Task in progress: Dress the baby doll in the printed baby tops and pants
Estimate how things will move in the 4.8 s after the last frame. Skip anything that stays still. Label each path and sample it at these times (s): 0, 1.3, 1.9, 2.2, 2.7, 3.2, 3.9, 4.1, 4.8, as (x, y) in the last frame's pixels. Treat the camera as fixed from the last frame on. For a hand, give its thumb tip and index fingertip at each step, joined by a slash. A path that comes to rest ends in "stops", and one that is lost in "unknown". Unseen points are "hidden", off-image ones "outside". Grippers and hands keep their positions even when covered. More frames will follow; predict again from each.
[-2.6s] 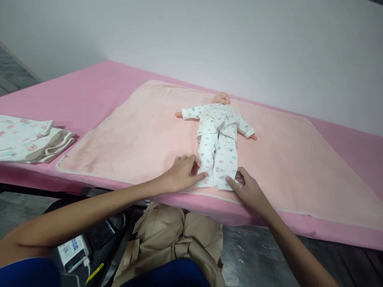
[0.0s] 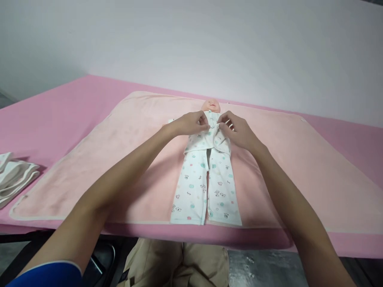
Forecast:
left hand: (209, 130)/(207, 126) (212, 130)/(211, 132) (214, 129)/(206, 133) (214, 131)/(206, 133) (207, 139)/(205, 130) (195, 150)/(194, 143) (184, 157)/(176, 159) (190, 140)/(188, 138) (210, 126)/(207, 125)
right hand: (222, 127)/(219, 128) (216, 131)/(219, 129) (213, 132)/(216, 130) (212, 133)/(219, 132) (217, 144)/(221, 133) (215, 149)/(214, 153) (235, 160)/(236, 155) (234, 143)/(234, 137) (215, 124)/(219, 121)

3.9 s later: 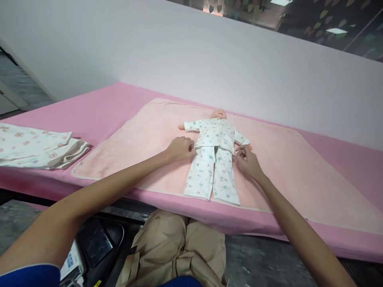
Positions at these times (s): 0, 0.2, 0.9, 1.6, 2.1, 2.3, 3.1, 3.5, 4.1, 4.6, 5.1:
left hand: (196, 149)/(189, 150) (202, 135)/(200, 134) (218, 128)/(215, 127) (220, 126)/(216, 126) (219, 125)/(212, 125) (219, 125)/(211, 123) (221, 124)/(213, 126) (221, 125)/(213, 126) (221, 128)/(218, 126) stops
right hand: (236, 155)/(237, 152) (236, 141)/(236, 137) (221, 126)/(225, 125) (221, 126)/(227, 124) (221, 126)/(225, 122) (222, 126)/(224, 122) (220, 127)/(228, 125) (220, 127)/(226, 126) (221, 127)/(224, 125) stops

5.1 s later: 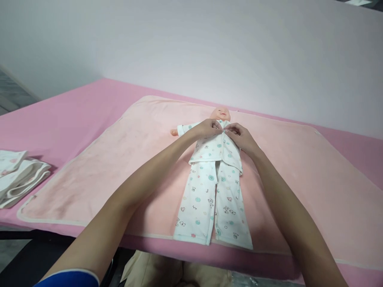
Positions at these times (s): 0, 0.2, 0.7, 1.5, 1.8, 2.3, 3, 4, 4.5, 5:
left hand: (223, 133)/(220, 132) (224, 131)/(219, 131) (221, 121)/(221, 121) (224, 118)/(222, 123) (223, 121)/(222, 123) (223, 121)/(222, 123) (221, 124)/(221, 120) (190, 122)/(187, 119) (184, 122)/(180, 126) (183, 138)/(178, 137)
right hand: (224, 132)/(225, 131) (224, 132)/(226, 131) (224, 124)/(226, 123) (220, 122)/(226, 122) (222, 123)/(226, 121) (223, 123)/(226, 122) (222, 125)/(226, 122) (252, 147)/(254, 144) (256, 137)/(254, 142) (250, 153)/(253, 154)

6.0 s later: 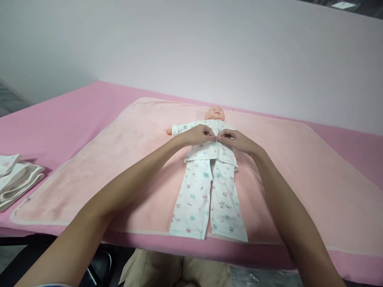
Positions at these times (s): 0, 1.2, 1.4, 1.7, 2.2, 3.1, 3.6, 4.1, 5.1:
left hand: (218, 142)/(212, 143) (215, 143)/(213, 143) (214, 142)/(213, 143) (213, 143)/(213, 143) (217, 139)/(214, 140) (216, 129)/(212, 132) stops
right hand: (217, 140)/(218, 143) (217, 144)/(220, 144) (216, 143)/(221, 144) (217, 144)/(220, 145) (222, 135)/(222, 141) (216, 134)/(218, 131) (216, 133)/(219, 133) (217, 130)/(220, 133) (221, 129)/(220, 131)

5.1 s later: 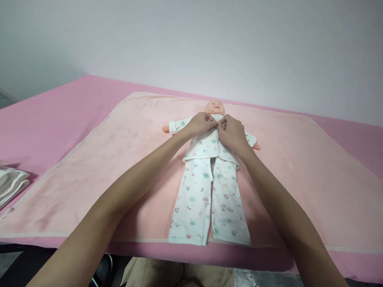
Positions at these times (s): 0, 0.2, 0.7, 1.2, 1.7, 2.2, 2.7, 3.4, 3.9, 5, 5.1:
white printed baby top: (212, 140) (213, 138) (214, 139) (215, 141) (214, 141) (214, 141) (214, 142) (214, 141) (213, 139) (212, 128) (214, 126)
left hand: (217, 126)/(210, 127) (216, 125)/(208, 126) (217, 120)/(210, 122) (214, 117)/(208, 121) (214, 117)/(208, 120) (215, 118)/(206, 118) (216, 116)/(208, 120) (214, 117)/(213, 119) (216, 118)/(214, 120) (214, 141)/(210, 141) (208, 135)/(204, 137)
right hand: (221, 125)/(221, 127) (219, 126)/(220, 129) (216, 116)/(219, 120) (218, 116)/(218, 119) (215, 117)/(218, 119) (216, 117)/(217, 120) (217, 116)/(220, 120) (220, 117)/(221, 120) (221, 117)/(220, 124) (222, 146)/(221, 136) (232, 140)/(227, 140)

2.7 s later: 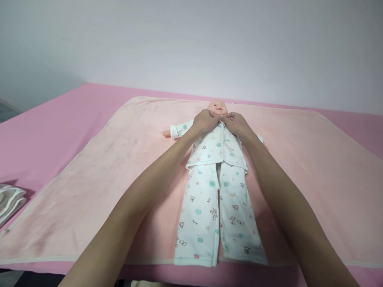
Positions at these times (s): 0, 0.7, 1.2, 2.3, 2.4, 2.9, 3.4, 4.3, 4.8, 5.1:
white printed baby top: (218, 143) (218, 143) (217, 141) (215, 129) (217, 127) (215, 132) stops
white printed baby pants: (218, 213) (218, 213) (218, 213) (218, 213) (218, 213) (218, 213) (220, 207) (227, 248) (230, 270) (230, 279)
left hand: (219, 117)/(211, 123) (217, 118)/(216, 120) (219, 120)/(217, 122) (218, 146)/(214, 145) (212, 139)/(208, 142) (161, 141)/(160, 145) (216, 134)/(206, 131) (215, 178)/(205, 160) (217, 191)/(202, 174) (215, 206)/(202, 175)
right hand: (219, 118)/(223, 121) (223, 118)/(224, 121) (224, 119)/(224, 126) (228, 150)/(226, 139) (238, 144)/(233, 143) (271, 159)/(272, 159) (228, 133)/(234, 136) (225, 173)/(233, 168) (220, 186)/(233, 176) (223, 192)/(234, 178)

